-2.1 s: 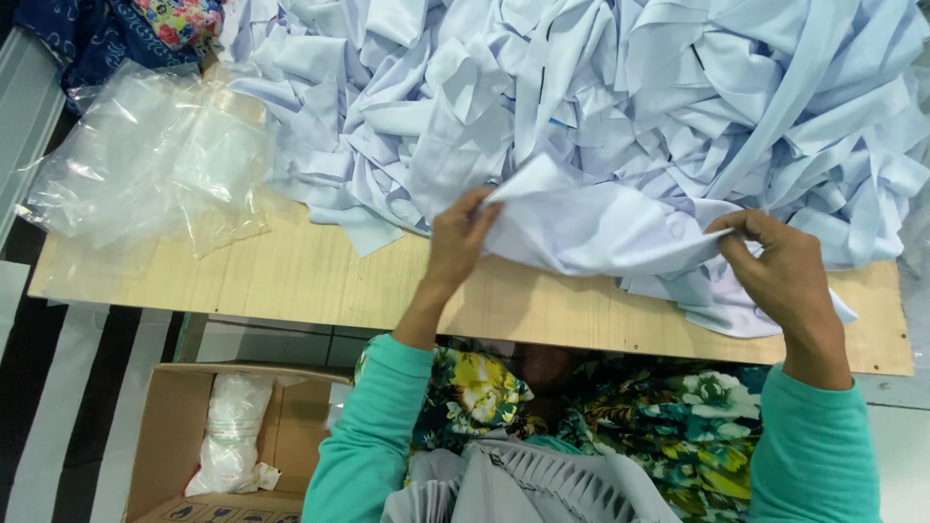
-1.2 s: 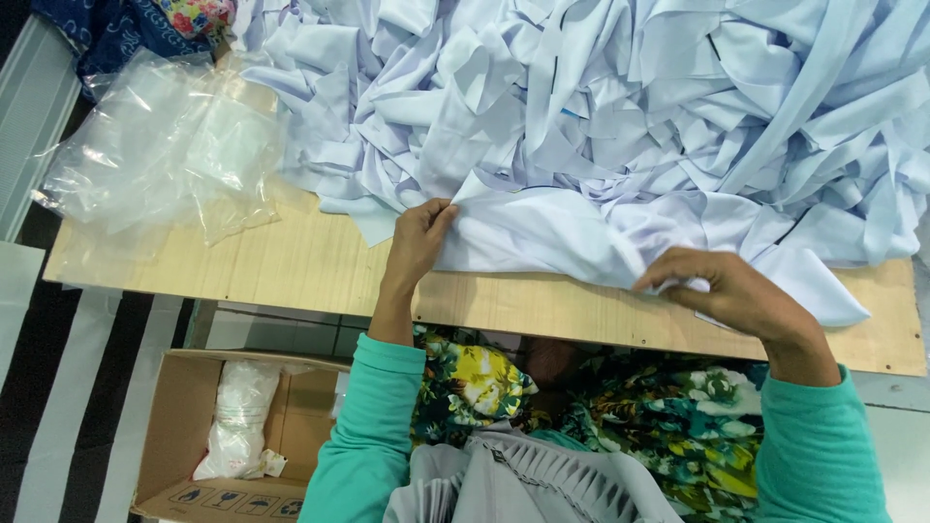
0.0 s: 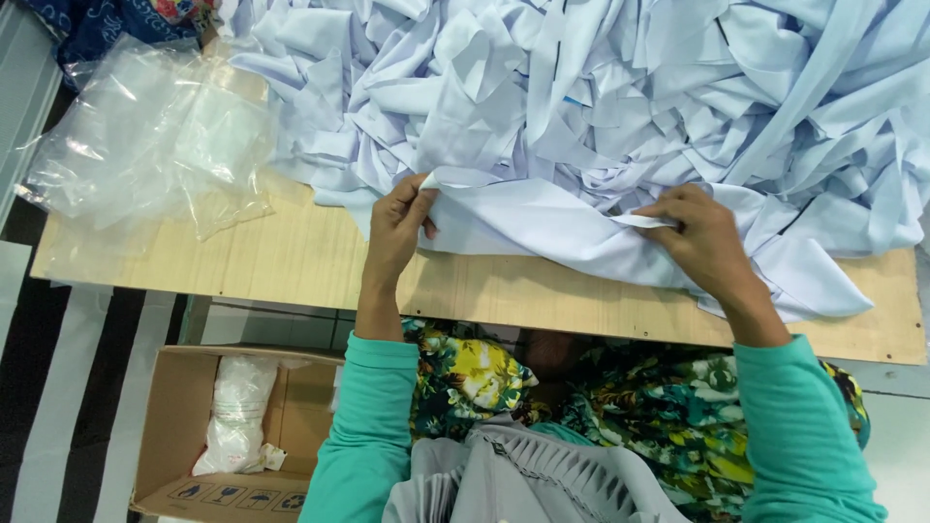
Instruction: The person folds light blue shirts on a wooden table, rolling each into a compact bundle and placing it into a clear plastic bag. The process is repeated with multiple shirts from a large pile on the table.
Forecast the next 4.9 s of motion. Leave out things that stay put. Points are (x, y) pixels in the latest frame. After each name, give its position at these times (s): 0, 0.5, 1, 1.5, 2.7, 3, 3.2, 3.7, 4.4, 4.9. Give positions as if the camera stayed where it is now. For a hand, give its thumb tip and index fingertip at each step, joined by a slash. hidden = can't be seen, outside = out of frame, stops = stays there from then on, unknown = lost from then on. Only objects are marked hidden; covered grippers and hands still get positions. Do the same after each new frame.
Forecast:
light blue shirt: (549, 224) (574, 206) (558, 260) (555, 253) (547, 242) (559, 235) (574, 246) (614, 222) (553, 259) (559, 261)
left hand: (430, 188)/(444, 186) (440, 191)/(451, 192) (437, 206)/(439, 213) (438, 206)/(442, 205) (425, 197)/(428, 190) (425, 200)/(425, 192) (424, 197)/(425, 189) (420, 175)/(422, 166) (418, 298)/(425, 301) (440, 216)/(424, 194)
right hand: (642, 227)/(639, 209) (711, 194)/(716, 183) (684, 261)/(675, 261) (636, 257)/(636, 240) (649, 266)/(666, 269) (677, 235)/(668, 225) (683, 286)/(676, 257) (776, 193)/(782, 189) (657, 338)/(647, 330) (652, 244)/(653, 212)

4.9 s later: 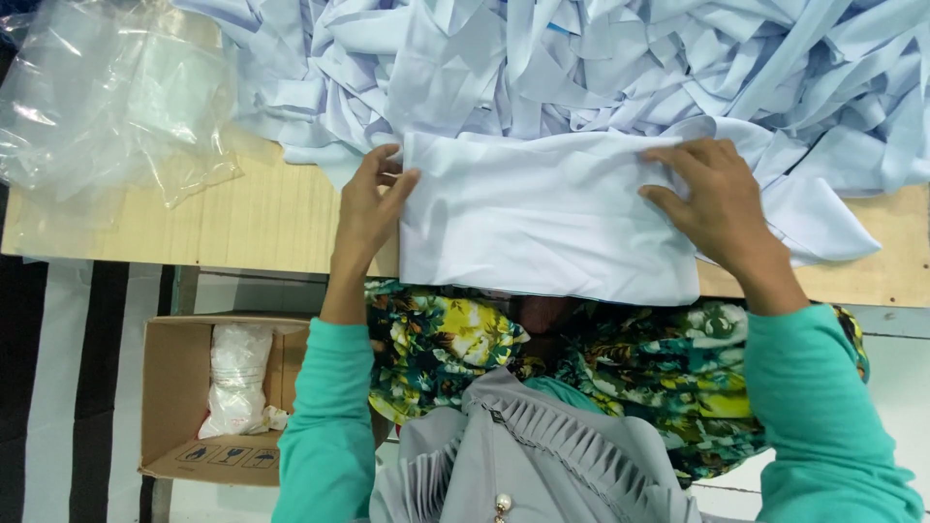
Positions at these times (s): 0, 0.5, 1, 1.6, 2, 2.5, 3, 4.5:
light blue shirt: (546, 215) (535, 215) (525, 217) (522, 221) (526, 218) (528, 213) (523, 211) (525, 205)
left hand: (414, 171)/(398, 147) (395, 160)/(404, 165) (381, 163)/(397, 165) (393, 166)/(398, 156) (391, 168)/(400, 162) (396, 158)/(393, 165) (378, 152)/(387, 166) (393, 161)/(384, 143)
right hand: (646, 191)/(647, 156) (642, 190)/(643, 163) (635, 207)/(632, 183) (623, 190)/(621, 191) (669, 149)/(654, 160) (638, 144)/(656, 114) (590, 222)/(600, 187) (633, 154)/(625, 136)

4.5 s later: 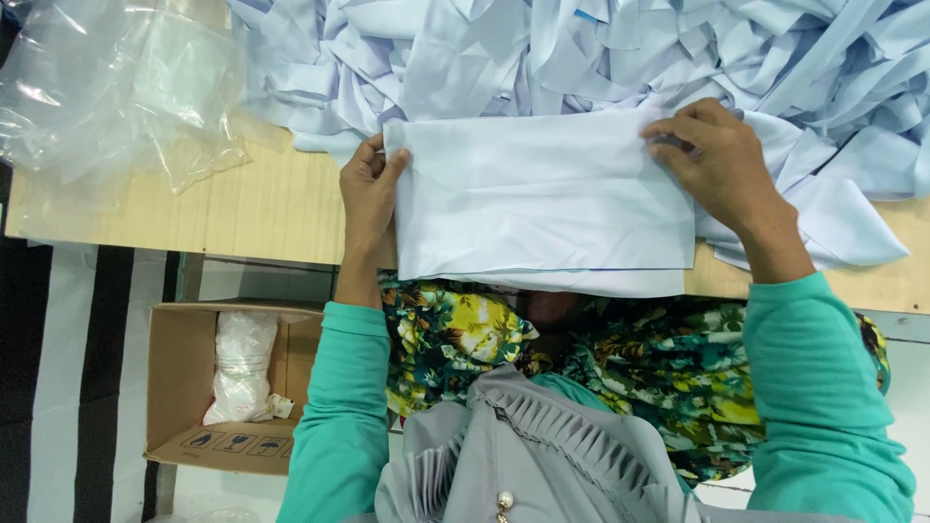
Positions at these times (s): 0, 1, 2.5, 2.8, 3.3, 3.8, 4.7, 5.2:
left hand: (406, 151)/(397, 132) (414, 289)/(425, 262) (386, 252)/(400, 242) (389, 262)/(400, 253) (387, 235)/(389, 237) (394, 242)/(393, 231) (386, 235)/(379, 219) (391, 176)/(396, 151)
right hand: (654, 151)/(647, 131) (614, 298)/(597, 250) (608, 293)/(598, 257) (612, 284)/(613, 275) (633, 212)/(634, 213) (644, 229)/(634, 196) (659, 195)/(662, 165) (639, 157)/(636, 116)

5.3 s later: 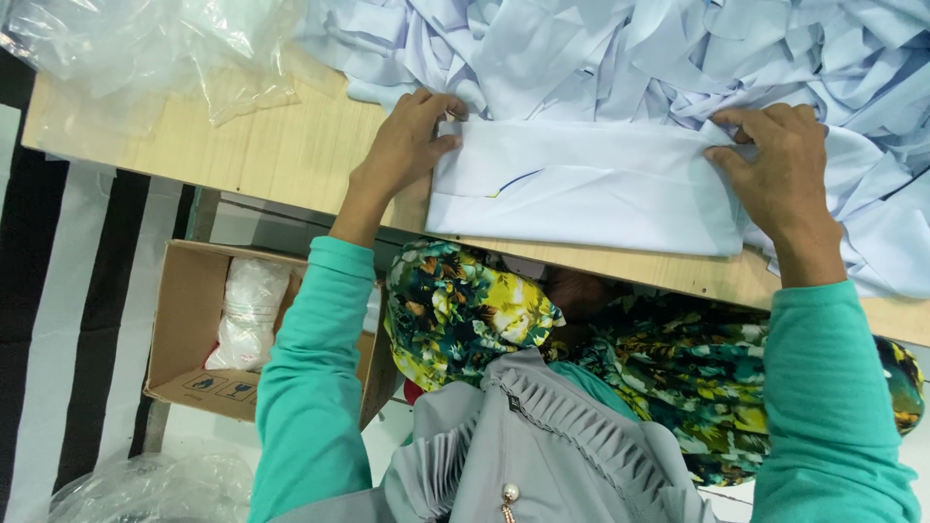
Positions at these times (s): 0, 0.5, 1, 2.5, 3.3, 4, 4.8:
light blue shirt: (586, 186) (584, 188) (577, 201) (574, 208) (578, 207) (570, 203) (567, 203)
left hand: (456, 142)/(461, 117) (450, 143)/(447, 135) (438, 154)/(439, 150) (443, 183)/(460, 178) (633, 215)/(630, 199) (655, 232)/(667, 190) (654, 230)/(675, 189)
right hand: (711, 153)/(717, 116) (677, 159)/(688, 118) (695, 156)/(701, 150) (696, 210)/(684, 203) (732, 188)/(743, 172) (700, 190)/(712, 173) (702, 197)/(712, 143)

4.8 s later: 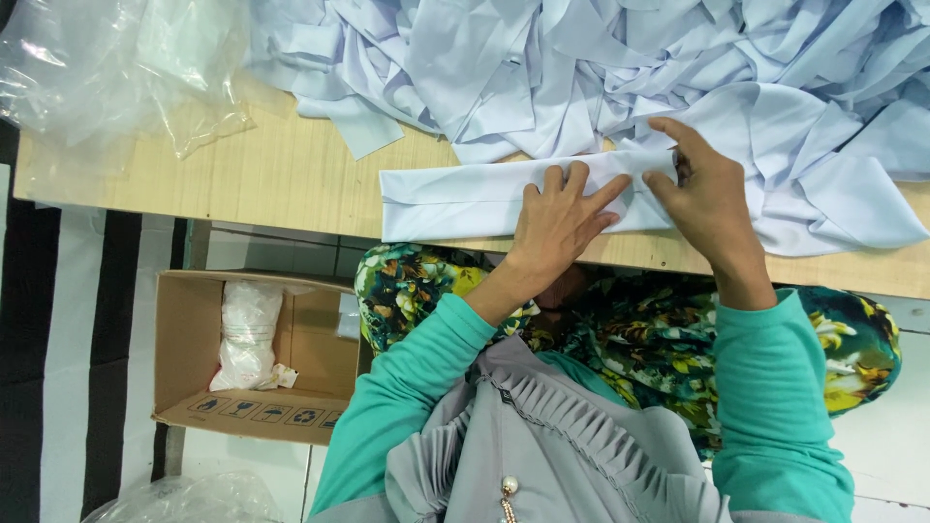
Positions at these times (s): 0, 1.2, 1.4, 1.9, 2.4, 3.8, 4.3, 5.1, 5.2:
light blue shirt: (523, 198) (506, 198) (506, 197) (504, 198) (504, 199) (490, 199) (486, 200) (496, 206) (498, 205)
left hand: (615, 215)/(627, 171) (596, 192)/(599, 149) (597, 202)/(596, 170) (589, 192)/(591, 164) (598, 208)/(592, 168) (575, 161)/(577, 155) (559, 167)/(569, 145) (555, 168)/(561, 156) (559, 168)/(563, 155)
right hand: (653, 177)/(654, 121) (618, 177)/(612, 130) (620, 178)/(615, 130) (614, 239)/(594, 192) (617, 234)/(605, 187) (574, 229)/(567, 223) (569, 239)/(559, 231) (556, 231)/(588, 210) (559, 227)/(585, 209)

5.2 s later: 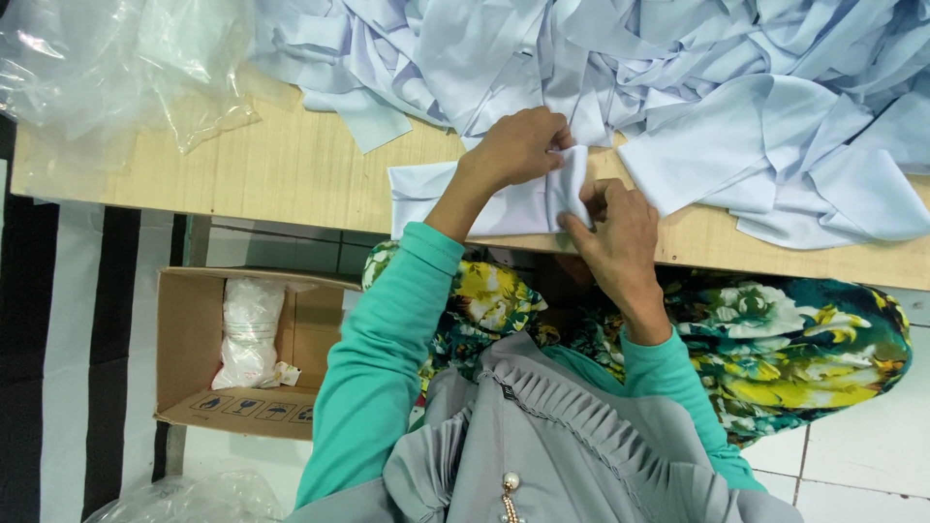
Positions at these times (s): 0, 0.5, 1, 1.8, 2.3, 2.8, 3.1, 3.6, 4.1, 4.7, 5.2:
light blue shirt: (498, 199) (559, 184) (551, 183) (546, 198) (545, 201) (548, 196) (555, 192) (568, 181) stops
left hand: (559, 162)/(563, 149) (589, 130)/(592, 87) (582, 119)/(591, 102) (548, 169)/(551, 135) (539, 157)/(560, 130) (534, 166)/(556, 138) (532, 173)/(543, 139) (540, 193)/(554, 170) (522, 207)/(547, 193) (539, 222)/(552, 213) (545, 243)/(558, 230)
right hand: (559, 220)/(585, 201) (644, 161)/(644, 114) (631, 160)/(616, 129) (607, 170)/(591, 130) (597, 192)/(577, 143) (584, 171)/(604, 140) (582, 158)/(591, 135) (596, 133)/(603, 108) (599, 133)/(602, 110) (598, 135)/(597, 121) (598, 135)/(597, 121)

